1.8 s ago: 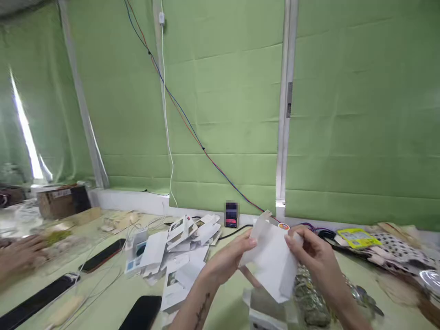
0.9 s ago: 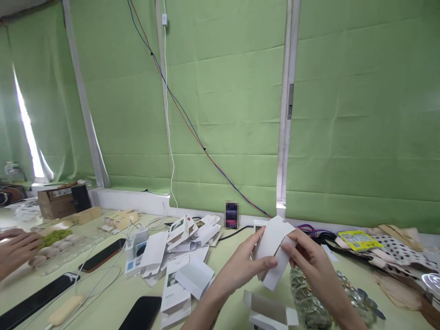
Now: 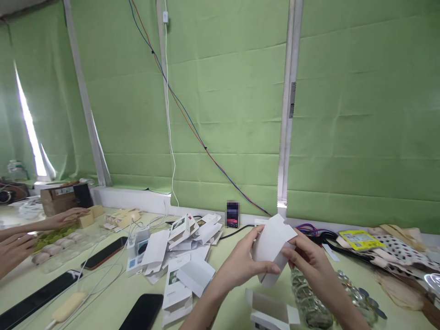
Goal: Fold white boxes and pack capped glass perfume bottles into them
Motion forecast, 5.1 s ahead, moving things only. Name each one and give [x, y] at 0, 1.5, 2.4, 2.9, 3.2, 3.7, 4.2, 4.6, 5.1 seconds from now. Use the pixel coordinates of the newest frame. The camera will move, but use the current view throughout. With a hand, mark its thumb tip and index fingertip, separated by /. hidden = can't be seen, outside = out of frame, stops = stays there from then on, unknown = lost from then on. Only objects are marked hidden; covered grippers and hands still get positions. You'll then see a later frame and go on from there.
white folded cardboard insert: [273, 248] [275, 241] [276, 237] [288, 249] [287, 254] [284, 247] [282, 250] stops
left hand: [284, 273]/[272, 228] [288, 276]/[258, 217] [275, 259]/[264, 226] [273, 273]/[278, 233] [273, 276]/[279, 233] [268, 268]/[275, 229] stops
right hand: [283, 245]/[287, 261] [285, 244]/[284, 243] [298, 247]/[290, 235] [302, 237]/[297, 236] [296, 236]/[282, 234] [292, 245]/[286, 241] [288, 246]/[284, 236] [293, 246]/[295, 232] [292, 246]/[288, 240]

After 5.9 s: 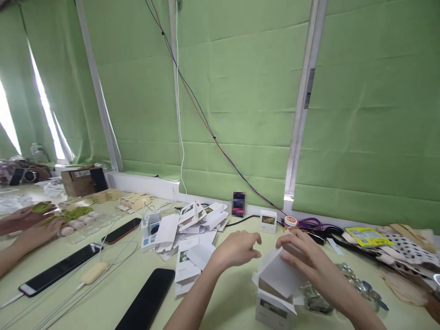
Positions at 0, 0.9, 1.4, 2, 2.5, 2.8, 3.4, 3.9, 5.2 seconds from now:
white folded cardboard insert: [283, 270] [283, 276] [281, 284] [283, 287] [283, 287] [282, 287] [278, 290] [276, 287] [273, 284]
left hand: [260, 256]/[262, 247] [252, 282]/[263, 280] [256, 283]/[264, 280] [259, 284]/[267, 282] [259, 287]/[271, 277] [259, 287]/[266, 280] [259, 297]/[254, 285] [256, 301]/[257, 280] [262, 285]/[266, 270]
right hand: [282, 250]/[277, 251] [281, 252]/[278, 251] [279, 263]/[273, 267] [278, 270]/[273, 273] [280, 270]/[277, 273] [279, 268]/[274, 271] [275, 282]/[262, 284] [283, 271]/[278, 275] [281, 270]/[277, 275]

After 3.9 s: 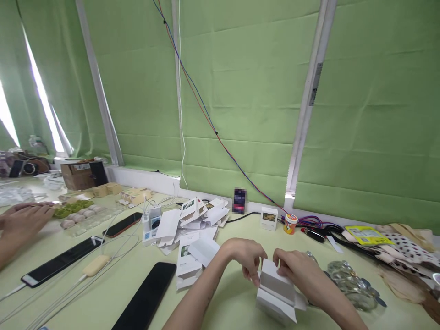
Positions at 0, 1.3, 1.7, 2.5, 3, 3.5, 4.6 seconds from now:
white folded cardboard insert: [277, 282] [274, 280] [270, 281] [269, 289] [271, 293] [273, 298] [270, 275]
white printed perfume box: [276, 303] [271, 297] [268, 298] [269, 303] [267, 297] [272, 305] [268, 280]
left hand: [258, 295]/[258, 275] [264, 281]/[268, 265] [261, 285]/[261, 270] [271, 282]/[276, 273] [273, 299]/[261, 287] [248, 282]/[259, 266] unknown
right hand: [285, 267]/[279, 271] [283, 266]/[278, 270] [284, 272]/[277, 240] [291, 315]/[272, 275] [283, 299]/[274, 280] [291, 291]/[280, 276] [374, 295]/[368, 284]

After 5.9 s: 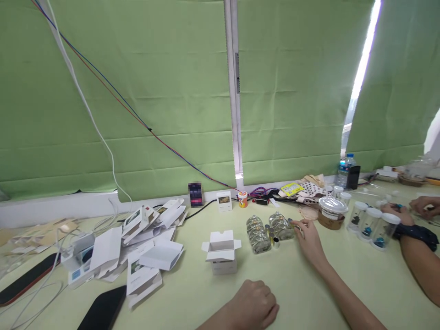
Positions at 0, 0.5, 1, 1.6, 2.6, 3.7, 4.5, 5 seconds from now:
oval glass perfume bottle: [283, 232] [283, 232] [285, 232] [299, 244] [255, 288] [248, 296] [251, 315] [253, 321]
silver spray pump top: hidden hidden hidden hidden [297, 230] hidden [256, 282] [264, 292]
left hand: [274, 310]/[266, 309] [274, 307]/[268, 309] [274, 307]/[267, 309] [270, 296]/[269, 297] [259, 299]/[253, 291] [254, 305]/[251, 294] [258, 310]/[257, 299] [262, 311]/[257, 296]
right hand: [297, 227]/[290, 223] [294, 228]/[291, 225] [290, 230]/[290, 226] [305, 246]/[302, 241] [295, 231]/[298, 233] [285, 267]/[279, 260] [261, 276]/[261, 280] [264, 281]/[263, 281]

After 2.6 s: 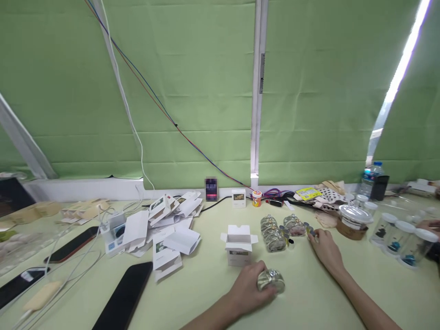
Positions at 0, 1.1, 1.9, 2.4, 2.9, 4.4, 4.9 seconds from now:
oval glass perfume bottle: [271, 280] [265, 286] [269, 301] [272, 309] [269, 304] [267, 309] [267, 314]
silver spray pump top: [313, 234] hidden [271, 275] [279, 286] [276, 284] [276, 290] [276, 294]
left hand: [273, 293]/[267, 284] [268, 296]/[265, 286] [274, 300]/[272, 291] [278, 302]/[272, 289] [274, 297]/[269, 286] [271, 303]/[268, 291] [273, 306]/[269, 294]
right hand: [310, 234]/[313, 237] [300, 267]/[293, 260] [276, 270]/[276, 275] [280, 275]/[278, 276] [279, 276]/[277, 278] [279, 288]/[277, 287] [278, 290]/[278, 292]

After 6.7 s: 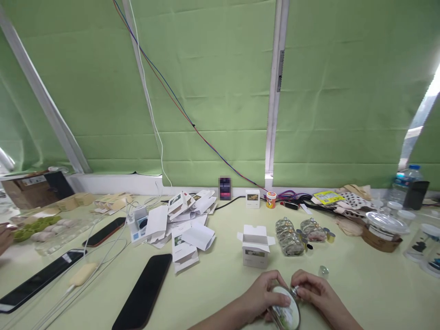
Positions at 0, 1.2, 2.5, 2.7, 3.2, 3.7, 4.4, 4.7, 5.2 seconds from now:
silver spray pump top: [296, 291] [299, 298] [296, 287] [295, 286] [296, 295] [295, 289] [295, 300] [294, 288] [294, 296]
left hand: [293, 303]/[285, 290] [296, 313]/[289, 298] [290, 300]/[286, 290] [288, 298]/[284, 288] [293, 309]/[288, 296] [289, 301]/[286, 290] [293, 310]/[287, 297] [287, 299]/[283, 288] [290, 308]/[286, 295]
right hand: [297, 290]/[293, 289] [296, 284]/[303, 309] [302, 277]/[291, 288] [299, 285]/[293, 281] [294, 290]/[296, 302] [302, 282]/[290, 285] [295, 289]/[298, 309] [298, 291]/[290, 284] [297, 289]/[298, 308]

